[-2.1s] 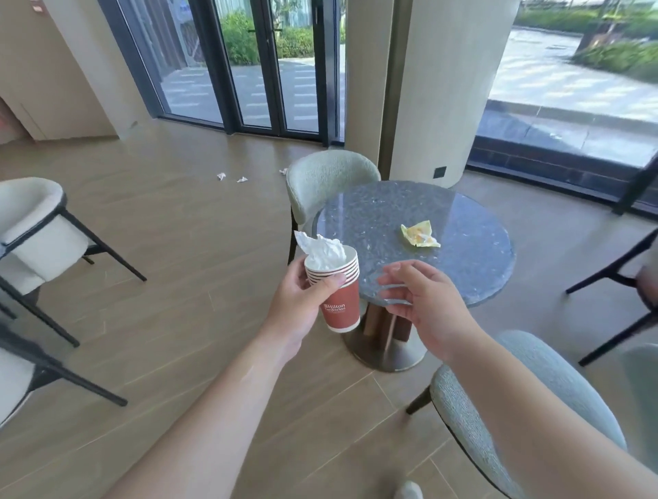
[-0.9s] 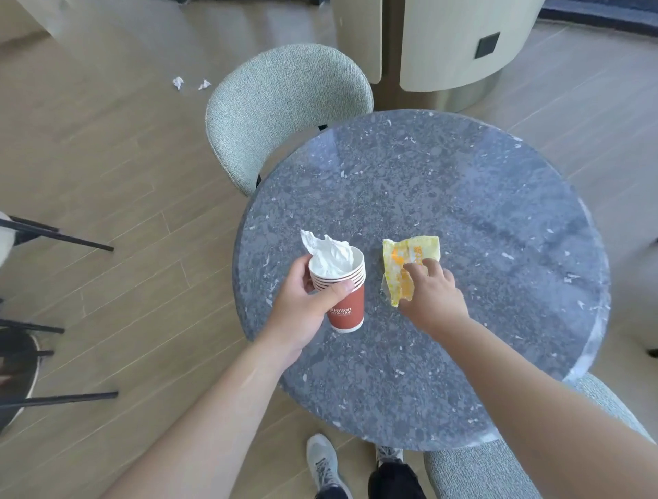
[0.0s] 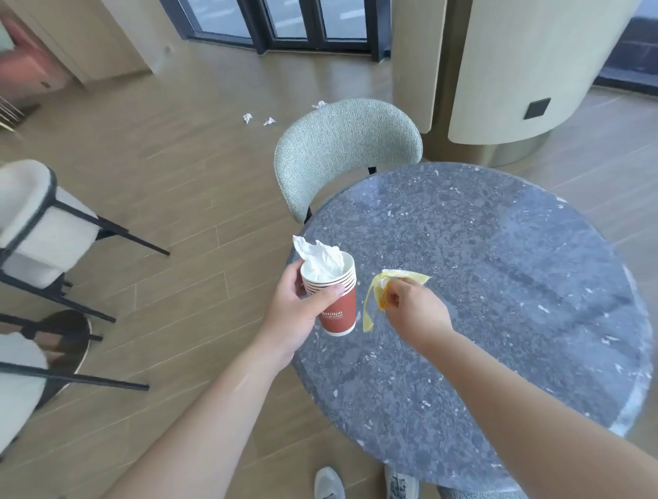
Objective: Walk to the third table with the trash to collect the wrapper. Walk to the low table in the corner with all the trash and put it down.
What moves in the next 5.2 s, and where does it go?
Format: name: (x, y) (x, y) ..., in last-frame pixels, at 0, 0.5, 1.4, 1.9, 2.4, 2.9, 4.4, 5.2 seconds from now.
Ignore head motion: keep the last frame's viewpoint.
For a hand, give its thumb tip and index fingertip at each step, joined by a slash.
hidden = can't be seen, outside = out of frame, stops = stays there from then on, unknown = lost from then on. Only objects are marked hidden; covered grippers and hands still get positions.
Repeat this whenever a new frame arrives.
stack of red paper cups with tissue: (332, 294) (152, 334) outside outside outside outside hidden hidden
yellow plastic wrapper: (391, 288) (238, 244) outside outside outside hidden hidden hidden
left hand: (343, 290)/(323, 261) (147, 333)/(144, 290) outside outside outside unknown
right hand: (399, 301)/(392, 306) (238, 264)/(228, 267) outside outside outside outside unknown

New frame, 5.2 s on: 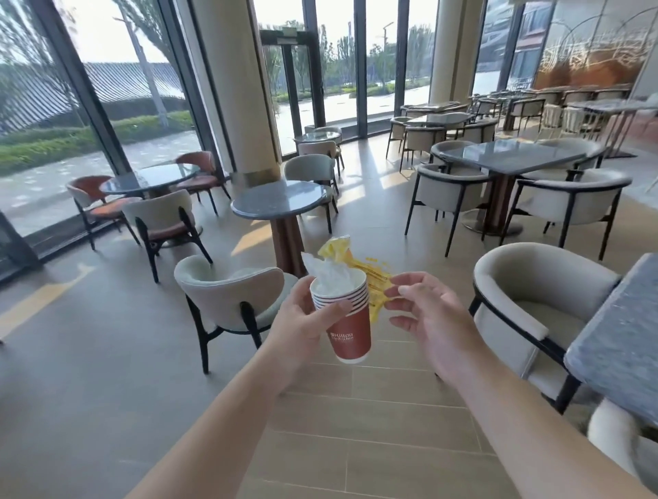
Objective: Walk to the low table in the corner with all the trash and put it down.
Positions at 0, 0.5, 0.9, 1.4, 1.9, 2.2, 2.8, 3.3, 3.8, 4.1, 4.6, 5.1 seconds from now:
stack of red paper cups with tissue: (344, 315) (305, 227) (303, 192) (329, 176) (362, 151) (360, 143) (356, 118) (368, 113) (382, 101) (382, 103) (373, 101) (373, 105)
yellow plastic wrapper: (365, 275) (319, 204) (315, 176) (339, 165) (371, 141) (368, 134) (363, 110) (374, 106) (388, 94) (388, 96) (378, 95) (377, 100)
left hand: (353, 309)/(339, 278) (306, 221)/(302, 212) (302, 184)/(304, 180) (329, 170)/(330, 167) (363, 145)/(362, 146) (362, 137)/(361, 138) (356, 114)/(356, 113) (369, 109)/(368, 108) (383, 97)/(382, 96) (383, 98)/(382, 99) (374, 96)/(374, 97) (373, 101)/(374, 103)
right hand: (400, 290)/(391, 283) (339, 214)/(336, 212) (330, 178)/(330, 179) (357, 165)/(356, 166) (380, 140)/(378, 141) (375, 135)/(374, 137) (368, 113)/(367, 112) (379, 107)/(378, 106) (395, 96)/(393, 94) (393, 97)/(392, 97) (385, 97)/(384, 95) (385, 101)/(383, 100)

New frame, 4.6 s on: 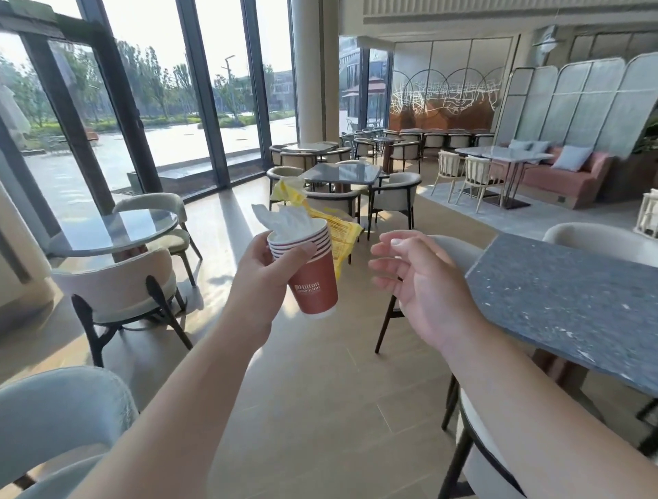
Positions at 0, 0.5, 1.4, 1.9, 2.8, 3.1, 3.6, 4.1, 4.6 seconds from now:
stack of red paper cups with tissue: (306, 266) (274, 232) (291, 182) (294, 162) (352, 153) (367, 149) (381, 147) (395, 143) (421, 140)
yellow plastic wrapper: (335, 227) (291, 209) (301, 169) (303, 152) (360, 146) (375, 142) (388, 141) (402, 137) (428, 135)
left hand: (312, 250)/(300, 231) (276, 219)/(273, 215) (292, 176)/(291, 173) (293, 154)/(297, 155) (353, 147)/(354, 148) (369, 143)/(370, 144) (382, 142)/(383, 142) (396, 139)/(398, 138) (422, 135)/(423, 136)
right hand: (390, 245)/(382, 240) (325, 212)/(319, 208) (314, 170)/(311, 168) (313, 158)/(309, 155) (366, 145)/(365, 144) (380, 142)/(379, 140) (395, 142)/(394, 140) (407, 136)/(407, 135) (435, 134)/(435, 133)

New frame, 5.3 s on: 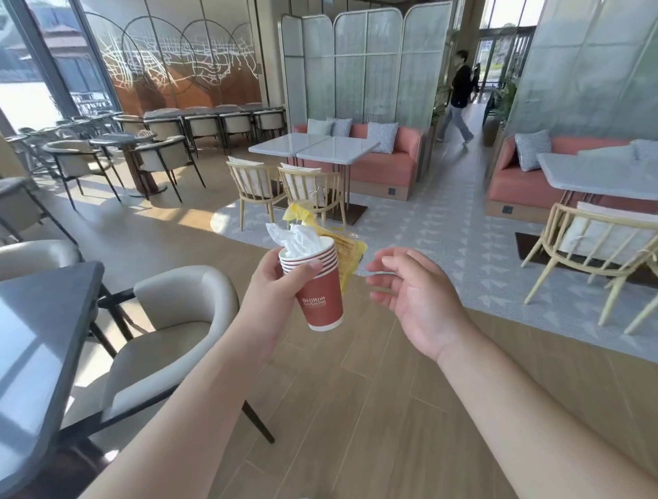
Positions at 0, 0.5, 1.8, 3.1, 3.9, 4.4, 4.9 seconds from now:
stack of red paper cups with tissue: (315, 283) (276, 191) (269, 153) (233, 138) (222, 128) (191, 123) (178, 119)
yellow plastic wrapper: (341, 246) (294, 167) (278, 142) (239, 132) (227, 122) (195, 117) (182, 113)
left hand: (318, 266)/(310, 248) (277, 174)/(277, 171) (270, 145)/(267, 145) (234, 131)/(231, 136) (222, 123)/(220, 126) (191, 118)/(189, 121) (177, 114)/(176, 117)
right hand: (382, 261)/(375, 258) (318, 171)/(313, 169) (290, 144)/(287, 144) (247, 130)/(245, 130) (235, 124)/(233, 125) (203, 119)/(201, 119) (191, 116)/(189, 117)

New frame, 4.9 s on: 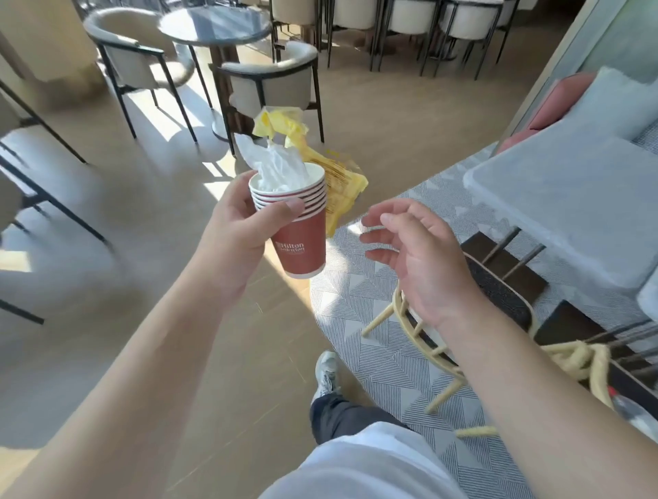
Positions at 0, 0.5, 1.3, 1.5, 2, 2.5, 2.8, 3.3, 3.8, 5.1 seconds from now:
stack of red paper cups with tissue: (293, 220) (309, 94) (314, 20) (310, 0) (337, 3) outside outside outside outside outside
yellow plastic wrapper: (333, 178) (337, 67) (334, 2) outside outside outside outside outside outside outside
left hand: (299, 209)/(291, 180) (312, 77)/(307, 72) (316, 9)/(319, 8) outside outside outside outside outside outside outside
right hand: (383, 218)/(370, 215) (359, 93)/(351, 91) (340, 10)/(335, 11) outside outside outside outside outside outside outside

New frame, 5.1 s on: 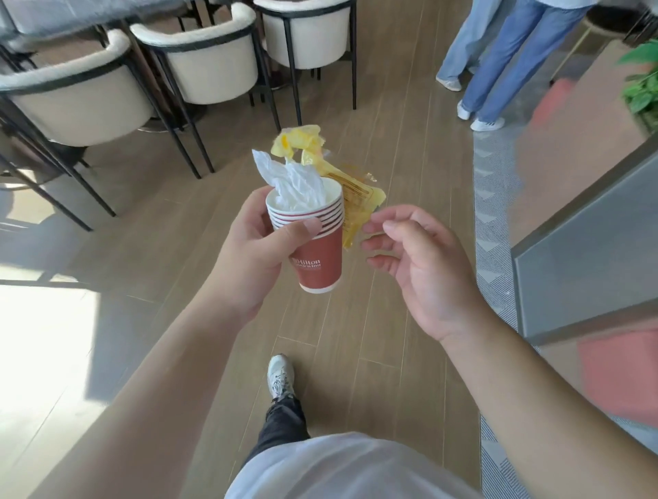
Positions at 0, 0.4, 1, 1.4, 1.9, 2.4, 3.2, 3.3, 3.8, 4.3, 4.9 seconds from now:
stack of red paper cups with tissue: (311, 235) (236, 113) (296, 52) outside outside outside outside outside outside outside outside
yellow plastic wrapper: (350, 190) (266, 78) (321, 29) outside outside outside outside outside outside outside outside
left hand: (314, 223)/(305, 194) (232, 92)/(239, 89) (299, 31)/(297, 41) outside outside outside outside outside outside outside outside
right hand: (383, 226)/(370, 223) (287, 102)/(272, 96) (333, 39)/(325, 33) outside outside outside outside outside outside outside outside

